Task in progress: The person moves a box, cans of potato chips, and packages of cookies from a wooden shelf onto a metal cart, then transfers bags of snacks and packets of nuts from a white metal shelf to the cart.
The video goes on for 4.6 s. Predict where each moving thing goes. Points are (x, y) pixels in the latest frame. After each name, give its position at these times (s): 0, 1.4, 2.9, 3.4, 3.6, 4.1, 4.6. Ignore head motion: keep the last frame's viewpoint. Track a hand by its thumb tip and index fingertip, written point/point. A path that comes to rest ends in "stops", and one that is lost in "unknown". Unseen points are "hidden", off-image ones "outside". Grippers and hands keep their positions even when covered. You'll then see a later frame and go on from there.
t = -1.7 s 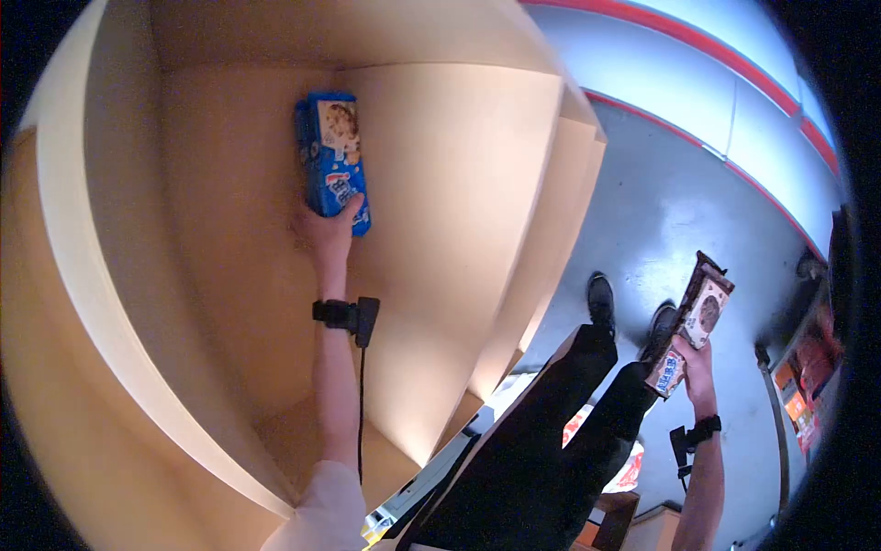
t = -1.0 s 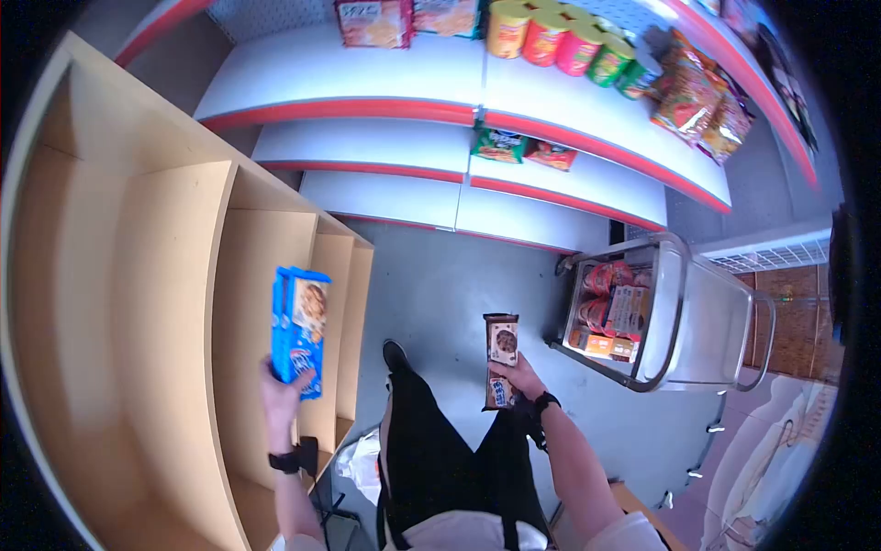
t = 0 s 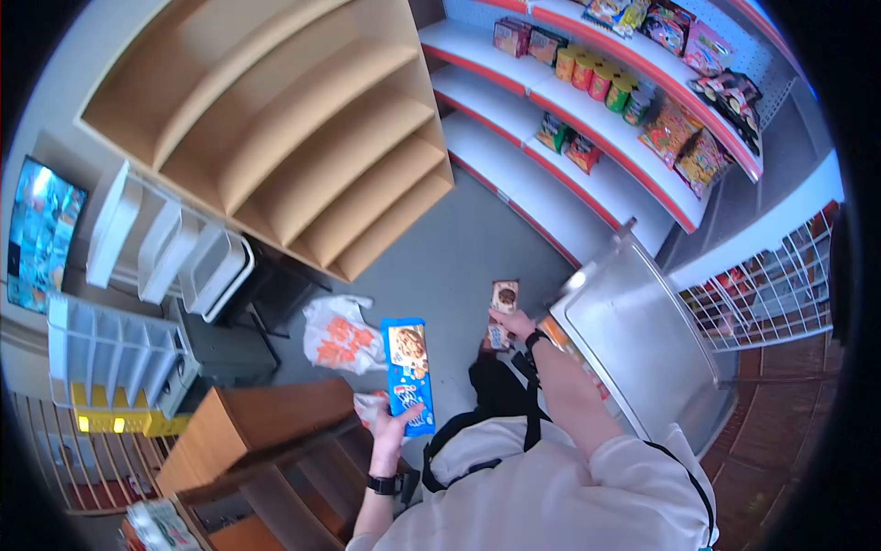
blue cookie package: (409, 376) (495, 464) (501, 422) (583, 381) stops
brown cookie package: (502, 314) (569, 376) (550, 335) stops
left hand: (419, 405)/(408, 394) (514, 470)/(501, 466) (506, 426)/(494, 417) (504, 435)/(498, 425) (494, 434)/(491, 426) (492, 432)/(489, 426) (498, 430)/(496, 426)
right hand: (489, 310)/(490, 313) (573, 376)/(567, 378) (507, 405)/(501, 406) (591, 380)/(582, 381) (595, 372)/(586, 372) (594, 373)/(581, 376) (572, 377)/(564, 390)

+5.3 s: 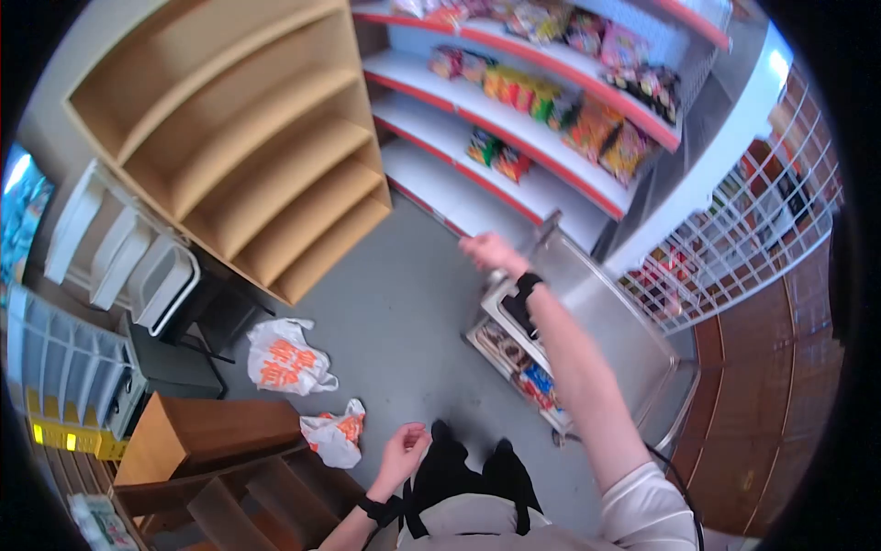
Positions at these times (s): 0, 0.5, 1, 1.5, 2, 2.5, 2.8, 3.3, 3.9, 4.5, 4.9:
white snack bag with red trim: (413, 7) (413, 7) (413, 7) (413, 7) (416, 7) (402, 12) (382, 35) (367, 60) (365, 54) (372, 68) (410, 101)
white snack bag with red trim: hidden outside outside outside outside outside outside outside outside (398, 25) (446, 63)
left hand: (428, 435)/(425, 426) (384, 357)/(383, 351) (362, 157)/(363, 157) (384, 34)/(384, 31) outside outside (369, 2)/(370, 1) (360, 31)/(359, 28) (355, 25)/(357, 20) (358, 47)/(378, 37) (394, 68)/(426, 65)
right hand: (460, 240)/(469, 256) (519, 95)/(521, 108) (446, 60)/(448, 65) outside outside outside outside outside outside (399, 14)/(408, 8) (431, 61)/(460, 60)

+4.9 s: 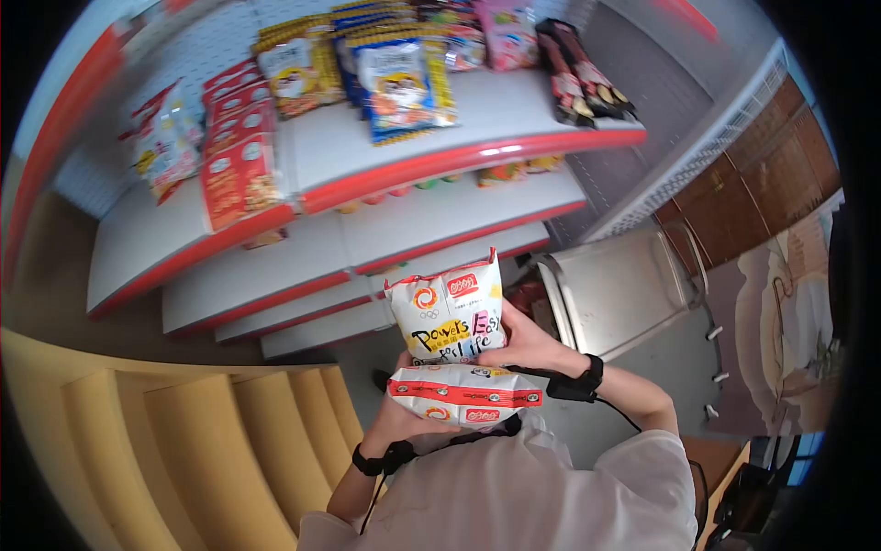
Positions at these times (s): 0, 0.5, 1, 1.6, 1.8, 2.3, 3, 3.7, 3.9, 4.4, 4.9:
white snack bag with red trim: (463, 395) (554, 382) (537, 397) (544, 379) (560, 363) (595, 321) (607, 323) (593, 328) (595, 331) (595, 331) hidden
white snack bag with red trim: (447, 314) (607, 288) (579, 283) stops
left hand: (457, 429)/(427, 347) (568, 407)/(553, 382) (558, 416)/(536, 401) (565, 400)/(535, 388) (572, 388)/(546, 372) (609, 344)/(584, 326) (524, 379)/(511, 371) (518, 387)/(506, 382) (514, 382)/(502, 375) (452, 339)/(446, 333) (152, 237)/(132, 228)
right hand: (475, 362)/(469, 294) (616, 302)/(616, 286) (586, 287)/(586, 281) (586, 282)/(588, 280) (593, 279)/(597, 267) (617, 337)/(602, 305) (618, 332)/(616, 319) (602, 336)/(602, 326) (611, 327)/(613, 316) (583, 268)/(581, 263) (404, 253)/(401, 246)

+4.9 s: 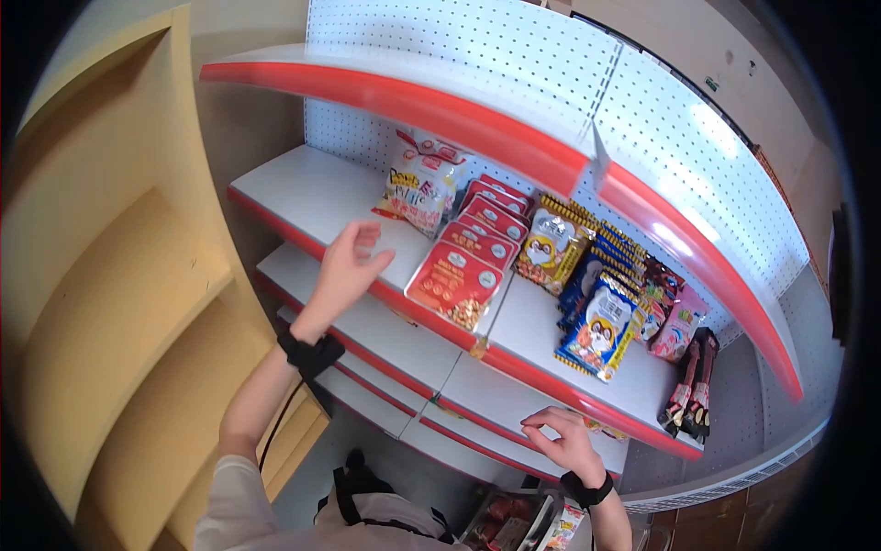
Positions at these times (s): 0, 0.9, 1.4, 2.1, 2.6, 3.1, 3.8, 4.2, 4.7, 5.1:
white snack bag with red trim: (418, 187) (409, 199) (394, 185) (282, 307) (249, 360) (278, 371) (404, 498) outside outside outside
white snack bag with red trim: (443, 152) (443, 152) (443, 152) (421, 190) (413, 180) (340, 183) (449, 435) (541, 523) (586, 537) (571, 525)
left hand: (388, 254)/(376, 226) (408, 198)/(392, 173) (400, 199)/(383, 173) (297, 342)/(271, 296) (265, 393)/(245, 360) (293, 407)/(270, 352) (379, 508)/(414, 458) outside/(526, 550) outside outside
right hand: (527, 431)/(528, 425) (577, 348)/(581, 341) (553, 297)/(556, 283) (440, 179)/(441, 161) (400, 157)/(401, 139) (372, 178)/(376, 143) (483, 456)/(526, 411) outside/(571, 519) (588, 544)/(592, 537) (579, 532)/(582, 527)

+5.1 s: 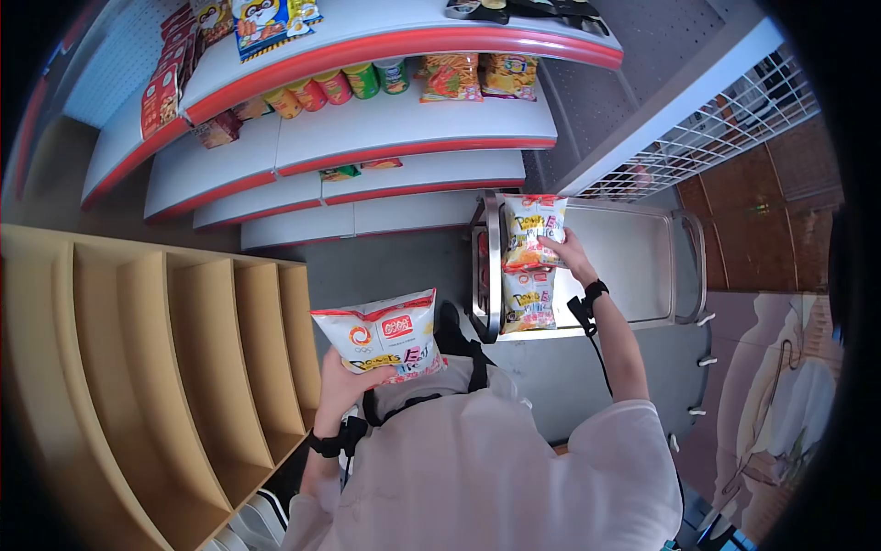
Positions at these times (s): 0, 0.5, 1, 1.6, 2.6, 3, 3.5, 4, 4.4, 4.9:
white snack bag with red trim: (383, 337) (380, 339) (386, 328) (435, 299) (541, 314) (538, 301) (533, 301) stops
left hand: (394, 370)/(377, 343) (392, 367)/(372, 339) (381, 354)/(365, 332) (405, 296)/(411, 284) (392, 318)/(395, 315) (391, 320)/(395, 317) (386, 322)/(390, 320) (383, 323)/(387, 320) (382, 325)/(386, 321) (369, 319)/(375, 316)
right hand: (541, 238)/(553, 231) (543, 236)/(548, 228) (549, 237)/(561, 227) (512, 257)/(499, 231) (549, 327)/(559, 311) (544, 312)/(551, 299) (541, 315)/(553, 299) (544, 308)/(549, 298) (544, 306)/(551, 295) (577, 279)/(577, 279)

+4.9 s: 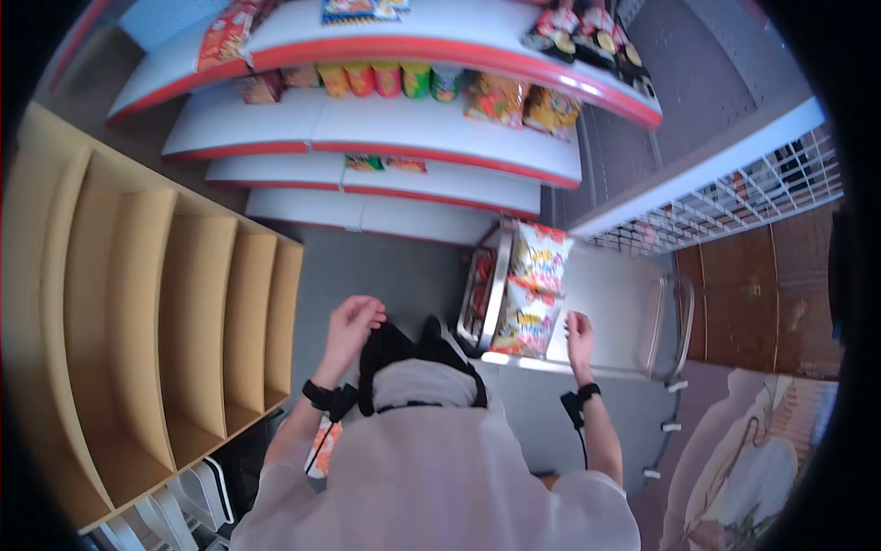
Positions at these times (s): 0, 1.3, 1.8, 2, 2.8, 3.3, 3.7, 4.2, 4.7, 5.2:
red nut packet: (224, 41) (224, 41) (231, 29) (229, 28) (163, 129) (166, 186) (183, 185) (213, 196) (232, 214) (277, 272)
red nut packet: hidden outside outside outside outside (230, 5) (235, 4) (215, 1) (214, 177) (287, 254)
left hand: (372, 303)/(378, 303) (178, 71)/(167, 61) (206, 39)/(187, 18) (202, 40)/(180, 21) (134, 132)/(137, 129) (143, 184)/(145, 181) (154, 174)/(160, 172) (184, 184)/(187, 178) (210, 185)/(218, 185) (265, 252)/(268, 252)
right hand: (570, 315)/(570, 315) (324, 91)/(329, 86) (290, 54)/(297, 50) (282, 39)/(289, 34) (199, 10)/outside (214, 21)/outside (223, 15)/outside outside (218, 166)/(206, 166) (309, 285)/(306, 234)

